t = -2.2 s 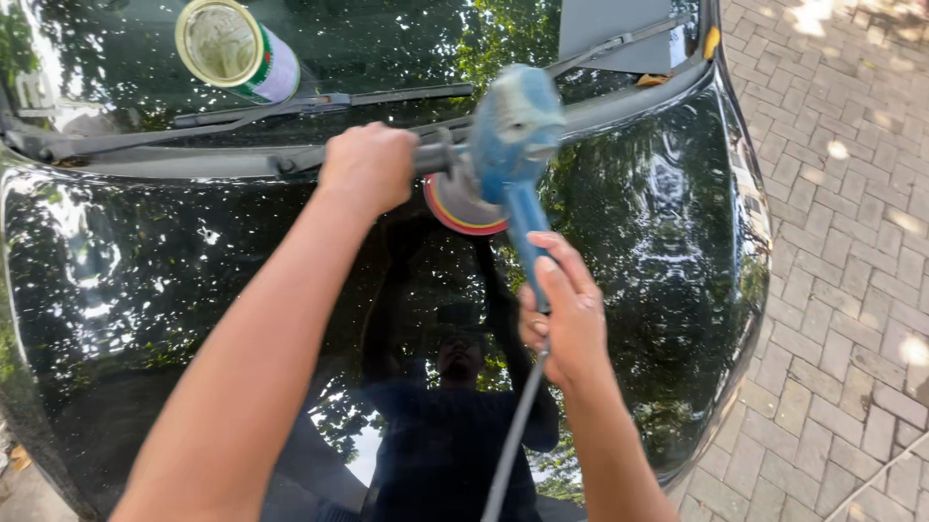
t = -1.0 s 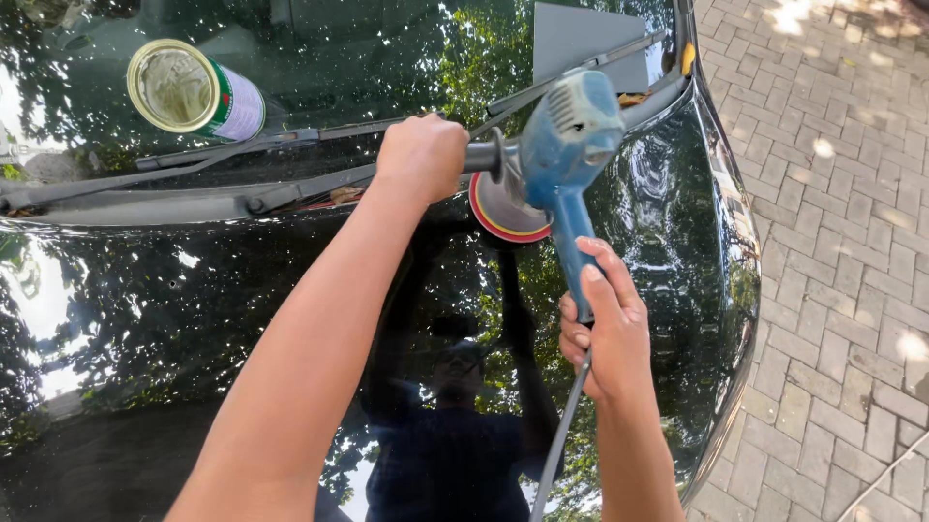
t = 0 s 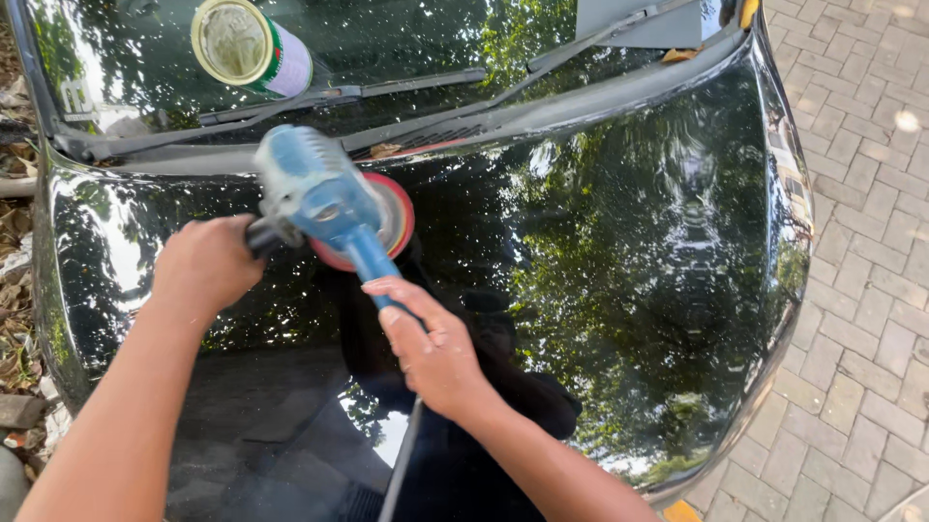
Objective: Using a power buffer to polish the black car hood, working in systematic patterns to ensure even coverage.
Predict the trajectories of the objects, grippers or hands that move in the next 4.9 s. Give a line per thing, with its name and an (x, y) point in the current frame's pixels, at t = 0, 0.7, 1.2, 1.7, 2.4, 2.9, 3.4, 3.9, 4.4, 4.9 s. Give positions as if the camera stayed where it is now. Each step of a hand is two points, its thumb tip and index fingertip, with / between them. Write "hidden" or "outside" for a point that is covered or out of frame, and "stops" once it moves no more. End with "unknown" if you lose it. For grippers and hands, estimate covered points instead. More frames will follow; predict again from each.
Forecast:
blue power buffer: (331, 207) (617, 216) (309, 272) (404, 295) (554, 301) (263, 382) (516, 363) (601, 377) (236, 446) (416, 466)
left hand: (248, 272)/(249, 262) (491, 210)/(492, 214) (242, 338)/(239, 335) (309, 356)/(318, 337) (431, 330)/(442, 317) (209, 457)/(207, 450) (403, 407)/(411, 397) (470, 403)/(486, 392) outside outside
right hand: (392, 323)/(370, 300) (630, 352)/(620, 320) (383, 391)/(361, 371) (472, 431)/(450, 397) (592, 449)/(582, 413) (362, 490)/(332, 474) (581, 514)/(565, 476) outside/(635, 496) outside outside

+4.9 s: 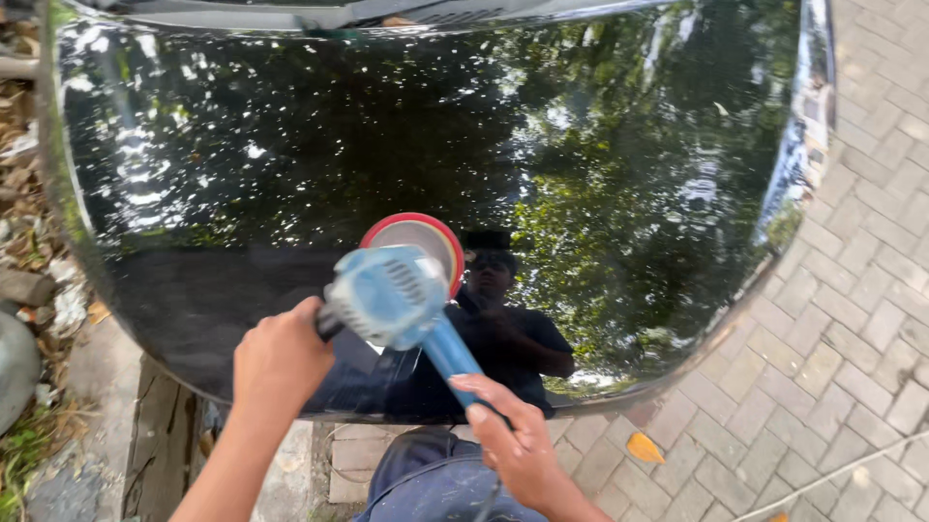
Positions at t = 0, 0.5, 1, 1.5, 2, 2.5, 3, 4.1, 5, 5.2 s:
blue power buffer: (402, 297) (634, 316) (338, 306) (96, 247) (146, 5) (97, 109) (42, 161) (65, 112) (125, 43) outside
left hand: (318, 354)/(315, 343) (512, 324)/(519, 321) (282, 383)/(271, 379) (125, 341)/(121, 341) (116, 111)/(121, 103) (103, 209)/(93, 210) (69, 254)/(61, 269) (88, 214)/(80, 217) (125, 148)/(119, 146) (148, 103)/(155, 100)
right hand: (476, 418)/(457, 394) (665, 455)/(659, 427) (435, 398)/(412, 381) (185, 269)/(164, 263) (222, 54)/(200, 36) (176, 143)/(148, 129) (118, 168)/(95, 168) (140, 137)/(116, 126) (196, 89)/(171, 73) (250, 77)/(231, 56)

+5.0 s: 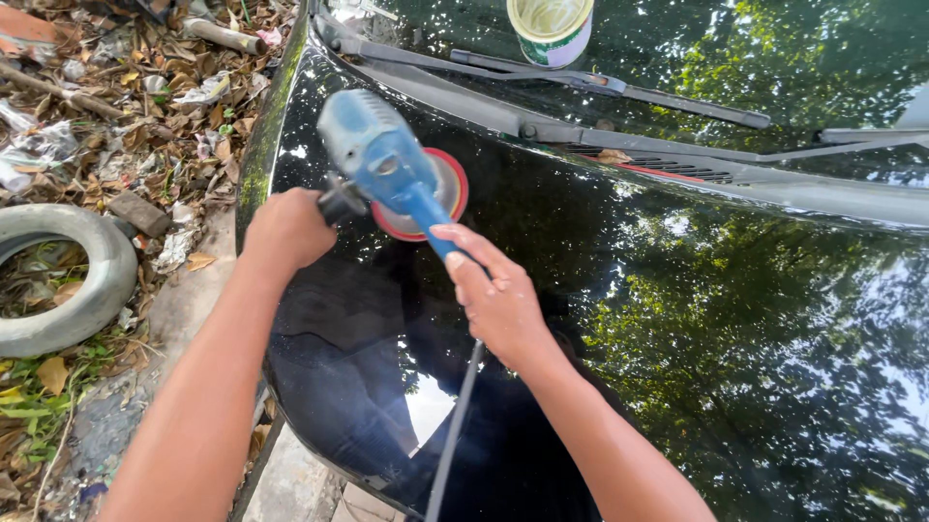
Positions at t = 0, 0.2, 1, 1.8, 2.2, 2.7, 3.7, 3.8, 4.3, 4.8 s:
blue power buffer: (389, 171) (468, 158) (278, 251) (576, 217) (396, 217) (292, 264) (336, 292) (282, 312) (428, 323) (815, 478)
left hand: (335, 237)/(328, 228) (377, 214)/(382, 208) (246, 320)/(234, 316) (467, 250)/(468, 230) (337, 239)/(323, 246) (239, 297)/(247, 337) (279, 320)/(287, 348) (233, 352)/(245, 368) (354, 351)/(352, 380) (750, 451)/(664, 442)
right hand: (457, 265)/(439, 241) (520, 282)/(505, 249) (347, 341)/(322, 322) (607, 365)/(597, 325) (449, 338)/(437, 304) (363, 357)/(340, 336) (407, 407)/(387, 382) (364, 413)/(341, 394) (502, 464)/(479, 432) outside

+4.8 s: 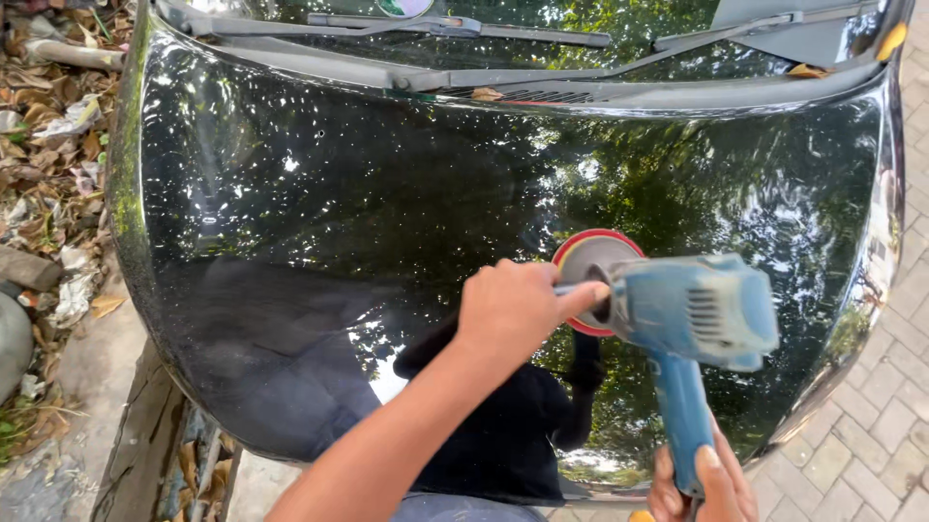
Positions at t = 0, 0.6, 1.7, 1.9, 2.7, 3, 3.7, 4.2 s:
blue power buffer: (665, 312) (336, 276) (730, 203) (743, 205) (484, 79) (685, 79) (588, 130) (440, 175)
left hand: (602, 296)/(542, 316) (270, 323)/(283, 348) (667, 177)/(596, 193) (685, 172)/(603, 188) (403, 84)/(380, 135) (601, 71)/(562, 95) (512, 132)/(472, 158) (356, 181)/(346, 222)
right hand: (703, 456)/(690, 417) (433, 374)/(421, 330) (736, 346)/(734, 306) (745, 345)/(743, 305) (545, 197)/(537, 158) (714, 208)/(718, 172) (619, 269)/(623, 226) (511, 301)/(501, 254)

